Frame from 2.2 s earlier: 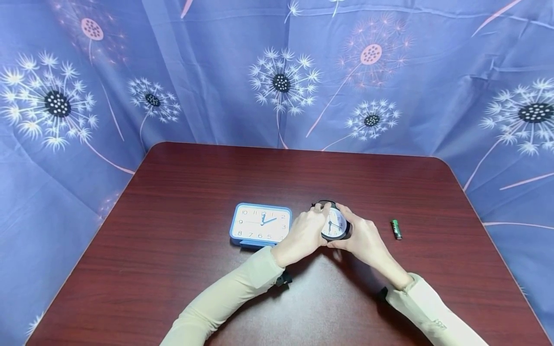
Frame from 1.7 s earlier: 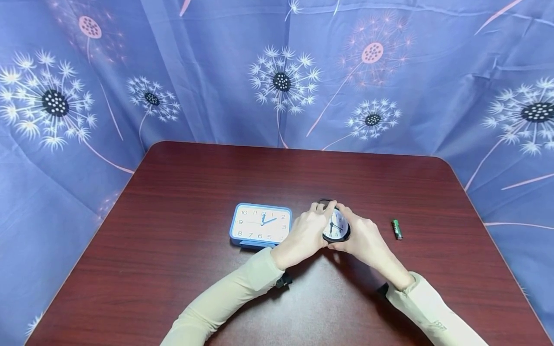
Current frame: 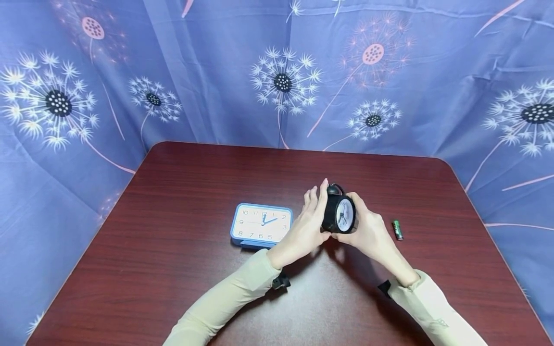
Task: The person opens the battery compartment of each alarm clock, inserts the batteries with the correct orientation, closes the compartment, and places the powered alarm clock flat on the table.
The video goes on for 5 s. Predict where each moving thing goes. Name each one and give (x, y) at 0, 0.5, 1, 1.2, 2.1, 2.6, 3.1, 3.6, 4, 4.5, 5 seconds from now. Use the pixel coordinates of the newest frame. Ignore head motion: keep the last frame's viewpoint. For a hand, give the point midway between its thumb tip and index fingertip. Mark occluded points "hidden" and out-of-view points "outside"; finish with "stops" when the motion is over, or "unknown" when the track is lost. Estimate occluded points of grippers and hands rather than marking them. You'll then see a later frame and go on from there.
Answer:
left hand: (332, 208) (331, 210) (335, 213) (335, 214) (337, 219) (334, 219) (336, 221) stops

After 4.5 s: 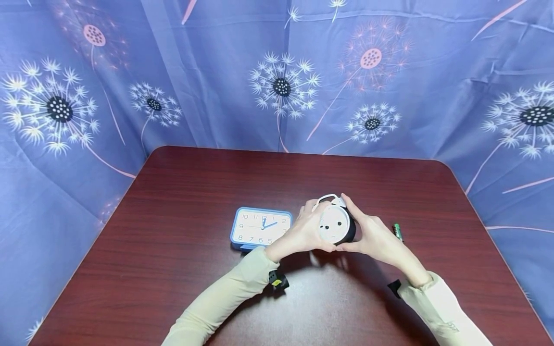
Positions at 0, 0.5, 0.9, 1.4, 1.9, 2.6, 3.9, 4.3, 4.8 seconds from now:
right hand: (342, 221) (343, 221) (344, 223) (345, 228) (345, 232) (344, 236) (341, 228) (338, 238) (343, 247)

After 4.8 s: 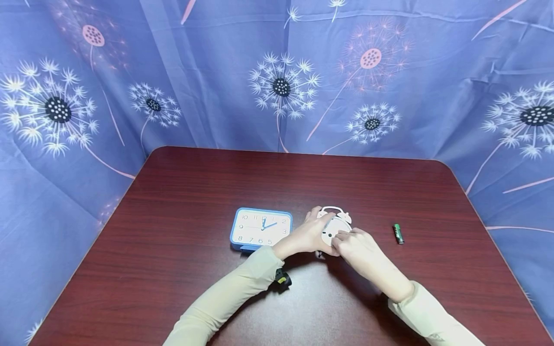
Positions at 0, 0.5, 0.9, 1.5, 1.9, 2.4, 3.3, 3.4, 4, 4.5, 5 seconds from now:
white battery cover: hidden hidden hidden (331, 236) (331, 235) (330, 236) (336, 228) (339, 227) (363, 231) (362, 242) (361, 243)
right hand: (343, 248) (344, 249) (344, 249) (341, 245) (338, 245) (340, 244) (348, 231) (350, 230) (372, 233) (375, 248) (371, 250)

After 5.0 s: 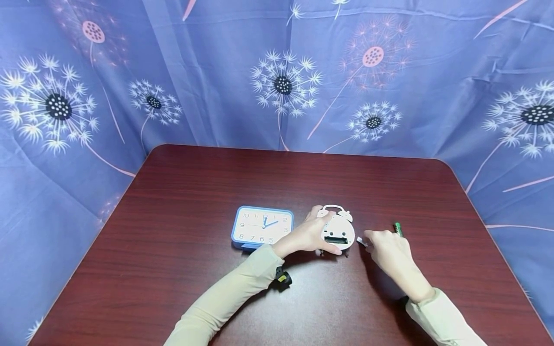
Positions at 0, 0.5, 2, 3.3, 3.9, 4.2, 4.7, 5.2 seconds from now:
green AA battery: (398, 229) hidden hidden hidden (346, 224) (339, 231) (338, 240) (334, 240)
right hand: (372, 249) (374, 234) (393, 229) (365, 213) (351, 224) (346, 230) (343, 237) (343, 241)

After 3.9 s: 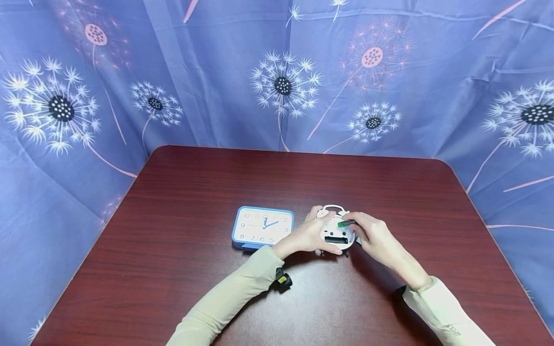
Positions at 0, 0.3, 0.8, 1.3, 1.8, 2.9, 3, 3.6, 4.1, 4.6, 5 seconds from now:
green AA battery: (345, 224) (338, 231) (338, 240) stops
right hand: (351, 224) (346, 230) (343, 236) (343, 241) (345, 241) (352, 235) (352, 235) (350, 236) (352, 237) (368, 253) (372, 253)

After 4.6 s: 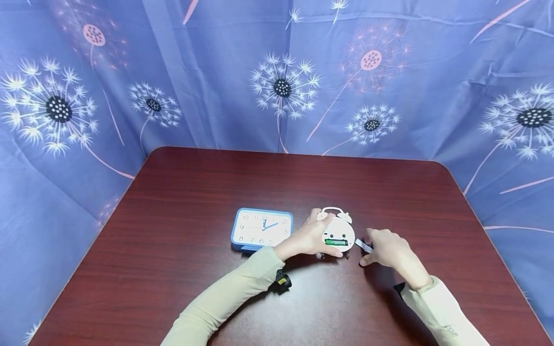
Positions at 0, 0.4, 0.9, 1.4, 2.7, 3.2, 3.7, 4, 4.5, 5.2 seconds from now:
white battery cover: (364, 247) (364, 247) (363, 242) (361, 235) (333, 236) (331, 240) stops
right hand: (368, 254) (372, 255) (375, 247) (370, 240) (344, 248) (346, 247) stops

